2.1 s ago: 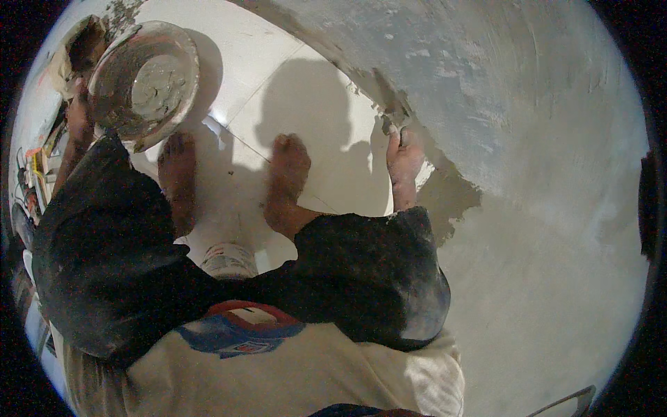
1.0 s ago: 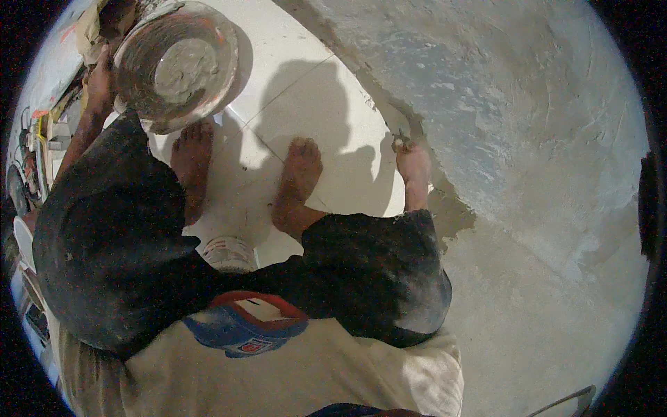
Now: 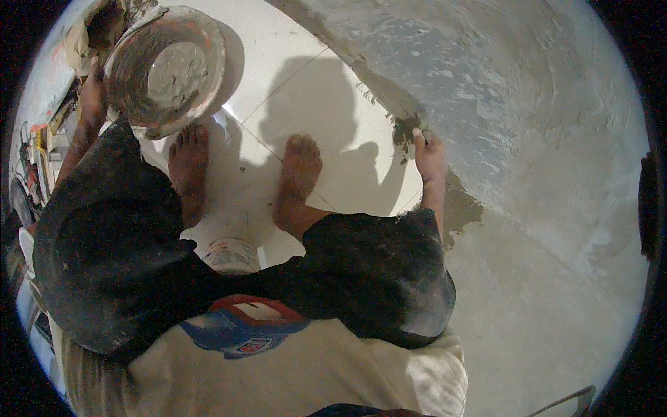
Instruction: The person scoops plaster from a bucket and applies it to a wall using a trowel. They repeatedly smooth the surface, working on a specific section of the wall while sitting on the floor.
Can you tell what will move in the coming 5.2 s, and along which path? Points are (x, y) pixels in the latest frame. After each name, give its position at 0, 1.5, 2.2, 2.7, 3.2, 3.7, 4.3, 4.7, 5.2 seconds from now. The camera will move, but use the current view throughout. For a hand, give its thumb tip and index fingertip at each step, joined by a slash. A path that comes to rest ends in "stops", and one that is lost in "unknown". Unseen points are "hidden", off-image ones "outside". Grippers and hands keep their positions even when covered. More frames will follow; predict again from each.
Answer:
pointed metal trowel with wooden handle: (411, 118) (419, 136) (397, 112) (429, 148) (434, 170) (440, 146) (245, 67) (235, 70) (214, 71)
plaster-caked orange bucket: (166, 72) (167, 69) (173, 70) (167, 68) (163, 69) (164, 69) (211, 67) stops
left hand: (96, 59)/(112, 59) (98, 56)/(108, 63) (105, 56)/(113, 64) (100, 57)/(105, 63) (97, 61)/(101, 65) (92, 57)/(105, 51) (175, 10)/(181, 21) (188, 14)/(190, 26) (182, 25)/(183, 23)
right hand: (417, 134)/(424, 142) (429, 154)/(434, 157) (397, 128)/(406, 128) (432, 161)/(439, 164) (439, 186)/(447, 186) (439, 172)/(444, 173) (291, 83)/(287, 72) (265, 84)/(265, 78) (241, 90)/(246, 74)

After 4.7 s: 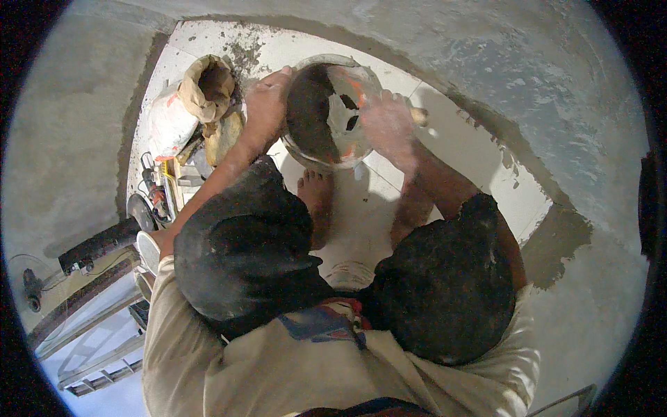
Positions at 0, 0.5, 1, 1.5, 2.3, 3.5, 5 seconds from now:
pointed metal trowel with wooden handle: (345, 113) (326, 115) (450, 125) (493, 128) (481, 124) (489, 136) (485, 127)
plaster-caked orange bucket: (327, 112) (327, 111) (290, 119) (295, 119) (296, 119) (293, 121) (289, 121)
left hand: (288, 71)/(294, 80) (287, 80)/(287, 77) (224, 108)/(237, 102) (228, 114)/(241, 110) (228, 114)/(240, 113) (224, 117)/(236, 113) (220, 117)/(236, 113)
right hand: (374, 122)/(373, 117) (354, 129)/(355, 115) (456, 158)/(465, 151) (497, 147)/(503, 147) (474, 141)/(486, 143) (489, 157)/(496, 156) (489, 150)/(496, 150)

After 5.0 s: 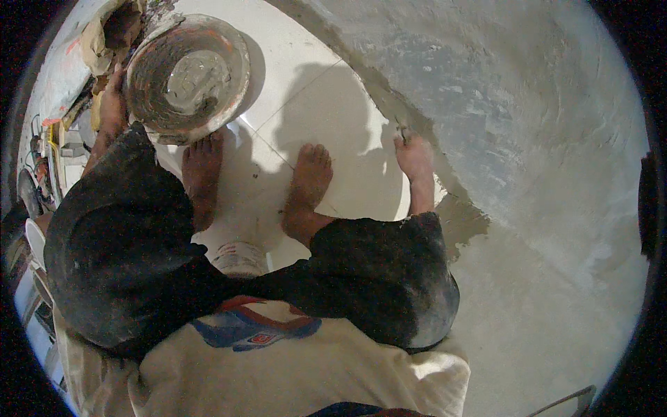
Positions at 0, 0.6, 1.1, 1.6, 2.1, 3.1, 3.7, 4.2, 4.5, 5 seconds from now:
pointed metal trowel with wooden handle: (397, 117) (429, 151) (308, 56) (206, 82) (203, 79) (375, 79) (389, 89) (371, 75) (365, 79) (362, 72)
plaster-caked orange bucket: (188, 79) (199, 75) (203, 77) (196, 75) (202, 72) (192, 74) (195, 73) (191, 74) stops
left hand: (117, 68)/(134, 65) (126, 61)/(143, 59) (142, 48)/(150, 51) (149, 41)/(156, 47) (151, 42)/(158, 45) (124, 79)/(124, 60) (122, 80)/(122, 65) (119, 65)/(126, 74) (127, 74)/(127, 77) (125, 81)/(126, 80)
right hand: (397, 139)/(403, 140) (432, 174)/(435, 170) (367, 113)/(377, 89) (235, 104)/(241, 95) (225, 115)/(235, 104) (375, 102)/(384, 107) (390, 112)/(398, 119) (371, 102)/(382, 106) (362, 106)/(372, 106) (368, 100)/(376, 103)

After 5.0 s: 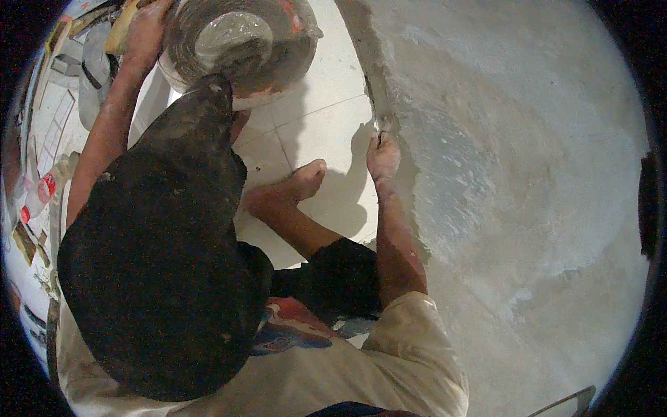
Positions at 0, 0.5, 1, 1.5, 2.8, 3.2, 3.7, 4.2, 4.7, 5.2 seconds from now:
pointed metal trowel with wooden handle: (379, 109) (386, 108) (394, 149) (389, 124) (396, 103) (392, 131) (388, 123) (406, 150) (261, 45) (244, 51)
plaster-caked orange bucket: (238, 43) (241, 43) (240, 40) (243, 41) (238, 40) (241, 39) (239, 45) (240, 35) (265, 42) (269, 44)
left hand: (172, 10)/(171, 9) (175, 7)/(175, 3) (174, 5)/(174, 6) outside outside/(158, 8) outside/(164, 9) outside/(154, 8) (169, 4)/(191, 2) outside outside/(219, 0)
right hand: (375, 135)/(379, 139) (385, 128)/(390, 135) (388, 172)/(395, 167) (390, 151)/(396, 156) (392, 132)/(398, 129) (392, 151)/(396, 152) (389, 142)/(394, 148) (412, 176)/(420, 167) (292, 76)/(296, 74) (262, 91)/(270, 81)

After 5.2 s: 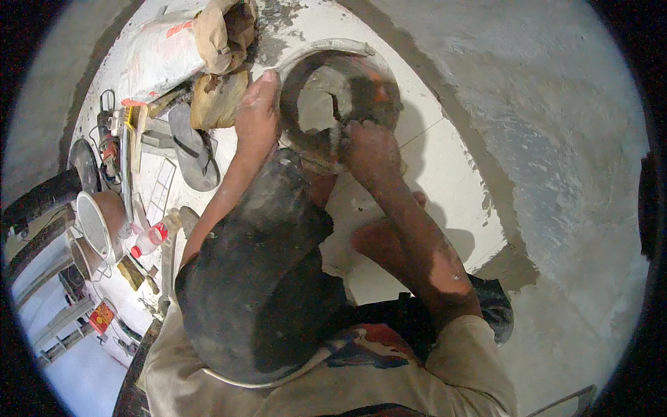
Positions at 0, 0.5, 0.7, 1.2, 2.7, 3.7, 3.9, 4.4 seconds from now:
pointed metal trowel with wooden handle: (320, 113) (358, 96) (435, 109) (454, 102) (458, 109) (439, 91) (434, 78) (456, 109)
plaster-caked orange bucket: (338, 106) (320, 100) (308, 100) stops
left hand: (274, 74)/(278, 77) (236, 83)/(255, 78) (225, 90)/(246, 85) (224, 93)/(242, 88) (224, 92)/(239, 87) (225, 96)/(244, 93) (224, 95)/(241, 93) (225, 91)/(241, 89)
right hand: (348, 146)/(353, 135) (377, 135)/(383, 123) (431, 147)/(440, 141) (457, 127)/(465, 126) (461, 145)/(469, 144) (436, 121)/(446, 129) (441, 103)/(451, 110) (461, 139)/(468, 138)

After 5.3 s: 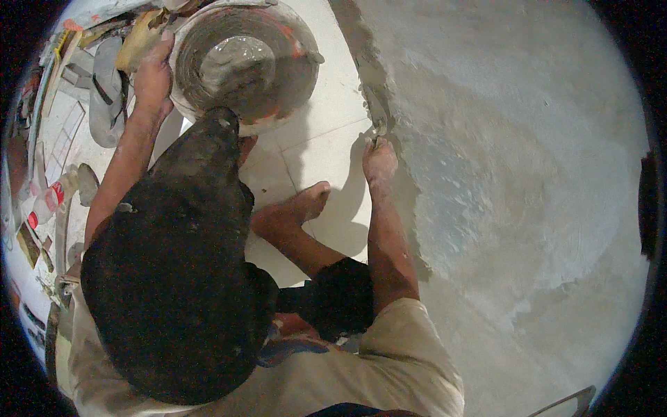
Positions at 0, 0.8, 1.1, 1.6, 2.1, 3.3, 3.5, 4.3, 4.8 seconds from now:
pointed metal trowel with wooden handle: (379, 115) (402, 107) (388, 117) (379, 95) (384, 128) (326, 123) (336, 132) hidden hidden
plaster-caked orange bucket: (245, 65) (241, 67) (243, 67) (242, 67) (241, 70) (305, 87) (282, 107) stops
grey flip-flop sandal: (107, 93) (107, 93) (107, 93) (107, 93) (107, 93) (107, 93) (107, 93) (113, 75) (132, 87)
left hand: (164, 33)/(179, 33) (164, 34)/(176, 34) (165, 33)/(181, 33) (169, 31)/(178, 33) (166, 32)/(180, 34) (258, 55)/(265, 55) (187, 48)/(189, 45) (127, 102)/(89, 97) (86, 80)/(86, 73)
right hand: (369, 141)/(378, 144) (394, 135)/(400, 131) (387, 141)/(391, 145) (380, 122)/(388, 127) (386, 156)/(392, 155) (346, 156)/(352, 150) (350, 158)/(356, 150) (343, 164)/(355, 162) (357, 169)/(364, 167)

